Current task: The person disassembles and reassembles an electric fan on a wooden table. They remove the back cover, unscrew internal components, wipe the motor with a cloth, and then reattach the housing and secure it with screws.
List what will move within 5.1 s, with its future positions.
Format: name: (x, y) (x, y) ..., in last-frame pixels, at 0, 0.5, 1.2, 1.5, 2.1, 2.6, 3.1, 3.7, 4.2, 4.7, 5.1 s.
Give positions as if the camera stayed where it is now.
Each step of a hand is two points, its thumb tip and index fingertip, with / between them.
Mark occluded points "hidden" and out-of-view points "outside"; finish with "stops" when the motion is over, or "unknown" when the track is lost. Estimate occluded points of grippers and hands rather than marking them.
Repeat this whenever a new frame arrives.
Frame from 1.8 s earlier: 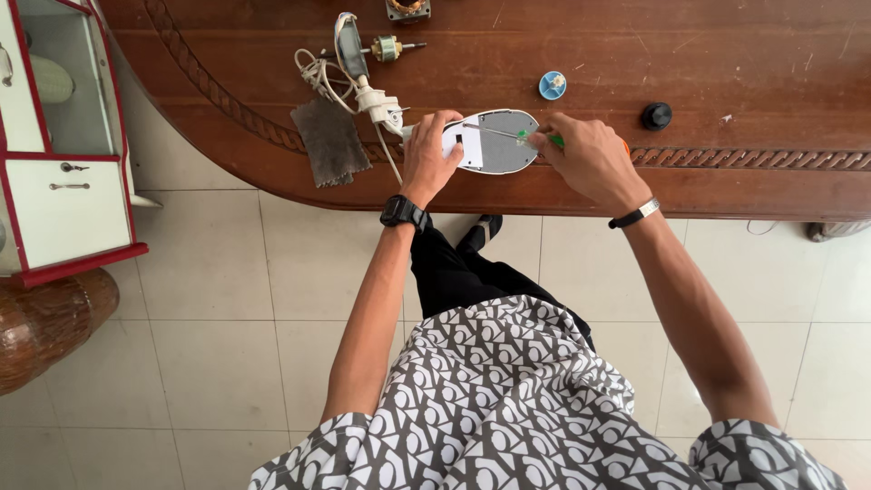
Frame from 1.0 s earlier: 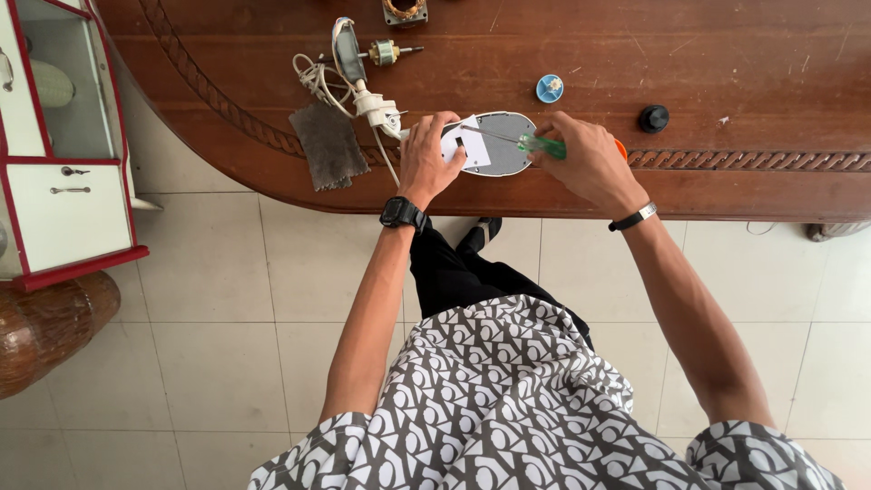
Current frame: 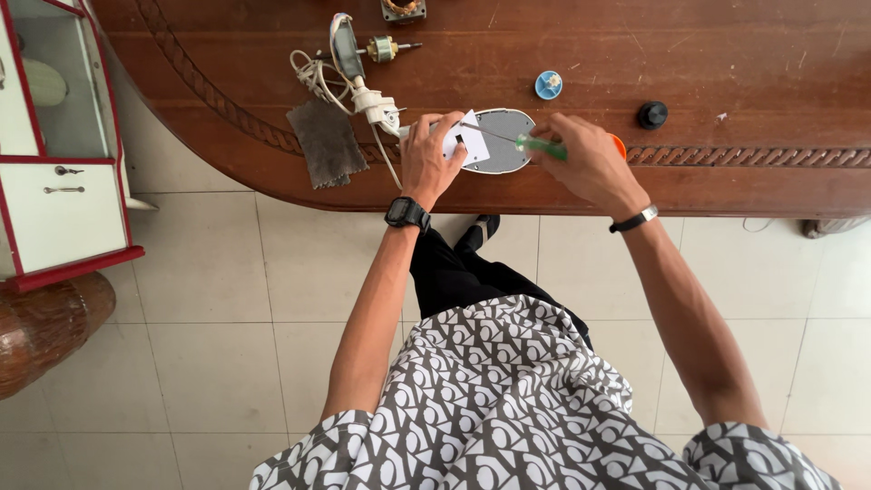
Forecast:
green-handled screwdriver: (521, 142) (522, 146) (516, 147) (521, 138) (481, 96) (480, 89) (484, 92) (487, 95) (499, 99) (612, 144) (639, 151)
right hand: (529, 156)/(538, 136) (526, 162)/(542, 142) (517, 166)/(539, 135) (522, 158)/(540, 173) (459, 123)/(480, 134) (462, 133)/(473, 123) (459, 129)/(474, 128) (459, 129)/(474, 129) (465, 135)/(481, 128) (568, 159)/(582, 159) (598, 164)/(614, 161)

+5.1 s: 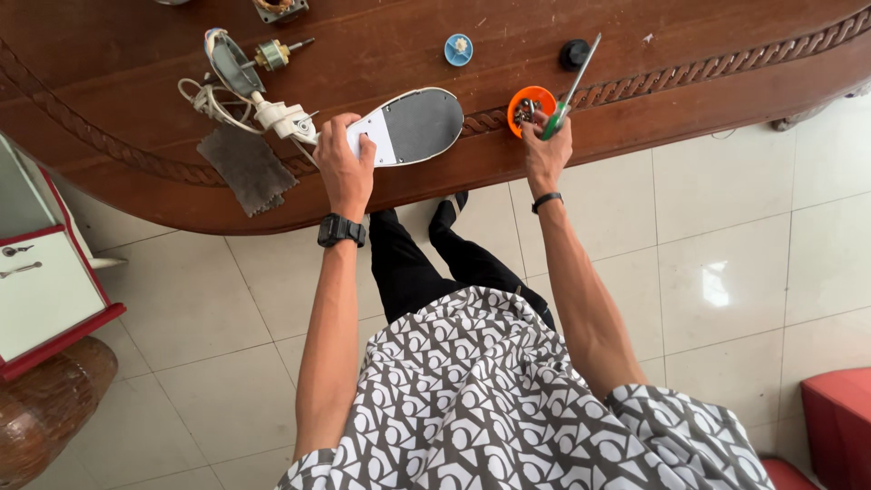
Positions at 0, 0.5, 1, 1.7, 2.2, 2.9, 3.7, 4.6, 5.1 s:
green-handled screwdriver: (566, 99) (438, 110) (414, 93) (408, 66) outside outside outside (473, 115) (467, 117)
small white slotted cover plate: (372, 140) (378, 138) (372, 137) (355, 105) (336, 19) (347, 6) (339, 15) stops
left hand: (364, 136)/(355, 118) (369, 133)/(351, 117) (361, 136)/(345, 114) (328, 108)/(322, 88) (310, 36)/(315, 35) (343, 24)/(337, 30) (348, 51)/(351, 47) (409, 142)/(401, 127) (418, 145)/(416, 136)
right hand: (527, 122)/(544, 115) (414, 145)/(427, 142) (385, 133)/(401, 132) (371, 101)/(389, 105) outside/(373, 0) outside (405, 41)/(409, 31) (464, 148)/(466, 127) (468, 155)/(464, 131)

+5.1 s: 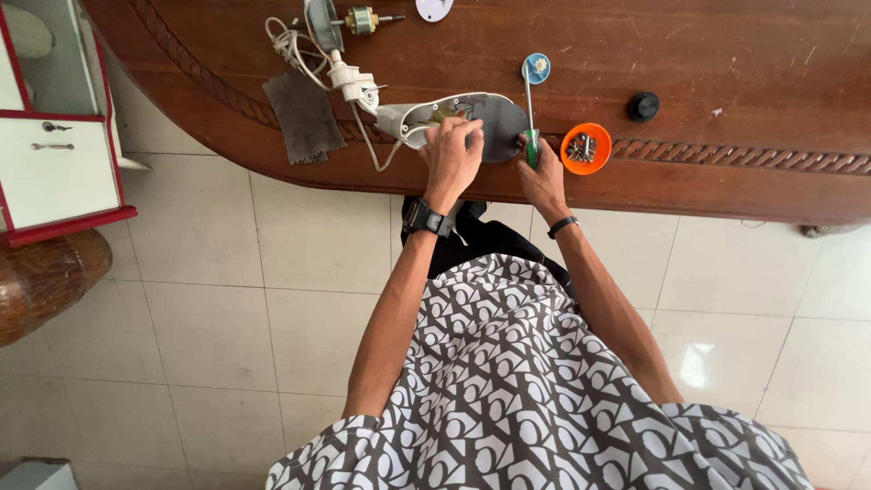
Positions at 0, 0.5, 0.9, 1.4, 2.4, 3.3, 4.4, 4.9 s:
green-handled screwdriver: (531, 127) (569, 103) (577, 63) outside outside outside (522, 135) (521, 136)
small white slotted cover plate: (433, 7) (433, 7) (433, 7) (433, 7) outside outside hidden hidden
dark grey cover panel: (495, 125) (505, 92) (497, 68) outside outside outside outside outside
white oval fan base housing: (460, 124) (455, 127) (455, 127) (455, 127) (455, 127) (455, 127) (459, 101) (460, 103)
left hand: (481, 138)/(481, 129) (468, 75)/(468, 62) (473, 12)/(463, 0) (489, 1)/outside (441, 6)/outside (449, 6)/outside (446, 73)/(439, 74) (445, 72)/(439, 71)
right hand: (521, 162)/(523, 139) (540, 133)/(554, 116) (536, 97)/(554, 101) outside outside outside (530, 148)/(540, 146) (526, 141)/(536, 144)

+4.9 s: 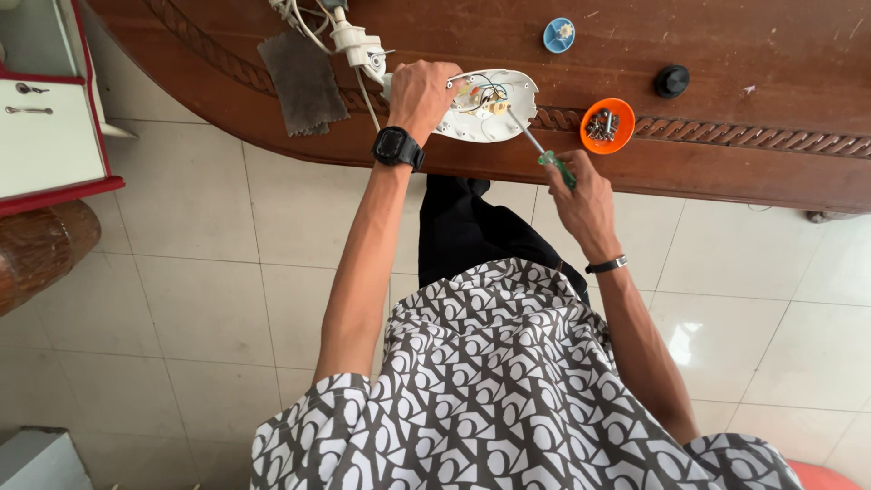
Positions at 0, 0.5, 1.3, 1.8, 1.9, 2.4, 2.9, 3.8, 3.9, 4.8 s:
green-handled screwdriver: (543, 154) (563, 140) (555, 118) (554, 113) (555, 111) (560, 115) (562, 82) (533, 39) (532, 36) (519, 13)
white oval fan base housing: (475, 106) (488, 85) (477, 72) (480, 75) (480, 76) (486, 85) (478, 76) (467, 47) (464, 47) (462, 33)
left hand: (464, 78)/(457, 75) (448, 70)/(444, 64) (429, 70)/(424, 60) (433, 74)/(431, 65) (435, 75)/(432, 64) (441, 90)/(439, 76) (435, 86)/(434, 73) (430, 53)/(439, 40) (427, 46)/(438, 42) outside
right hand: (549, 161)/(557, 162) (574, 154)/(578, 152) (566, 138)/(572, 128) (570, 131)/(569, 133) (574, 122)/(565, 132) (581, 124)/(575, 144) (574, 103)/(587, 84) (537, 59)/(559, 44) (537, 60)/(557, 42) (518, 45)/(540, 34)

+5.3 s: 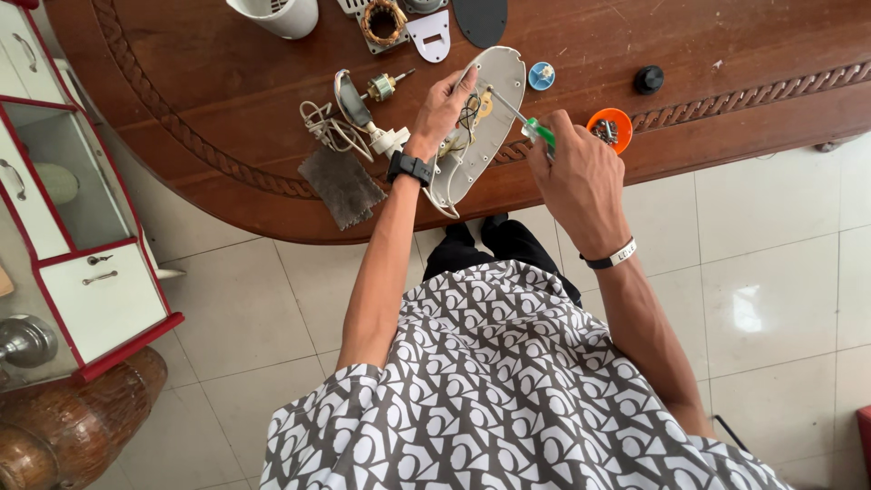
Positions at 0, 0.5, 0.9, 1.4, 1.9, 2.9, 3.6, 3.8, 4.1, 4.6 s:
left hand: (471, 77)/(479, 74) (475, 85)/(475, 80) (475, 88)/(476, 82) (478, 88)/(476, 82) (477, 93)/(473, 76) stops
right hand: (537, 139)/(550, 137) (536, 118)/(556, 138) (526, 137)/(541, 112) (529, 128)/(553, 94) (534, 126)/(560, 95) (536, 126)/(563, 104) (540, 134)/(560, 87) (543, 132)/(574, 100) (527, 143)/(558, 89) (518, 137)/(563, 89)

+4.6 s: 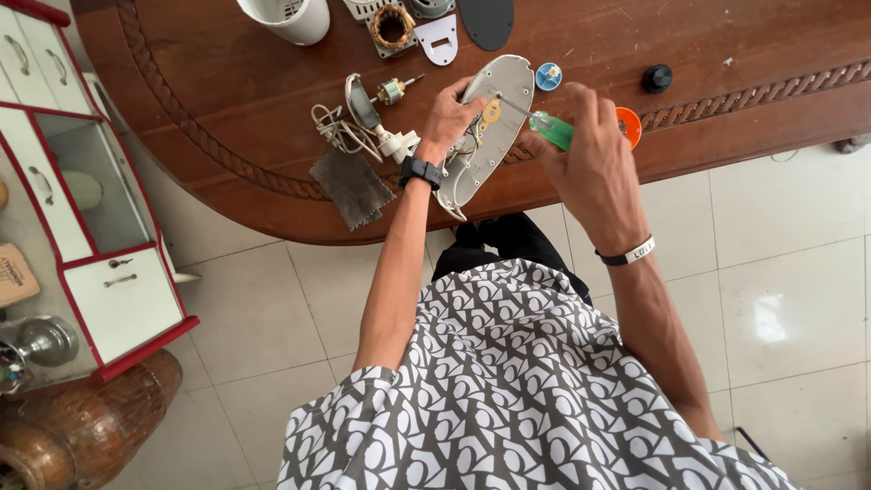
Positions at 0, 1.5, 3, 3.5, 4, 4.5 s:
green-handled screwdriver: (533, 118) (547, 112) stops
right hand: (525, 136)/(569, 87) (573, 117)/(591, 97) (569, 128)/(586, 105) (570, 117)/(581, 92) (575, 116)/(588, 113) (571, 118)/(578, 100)

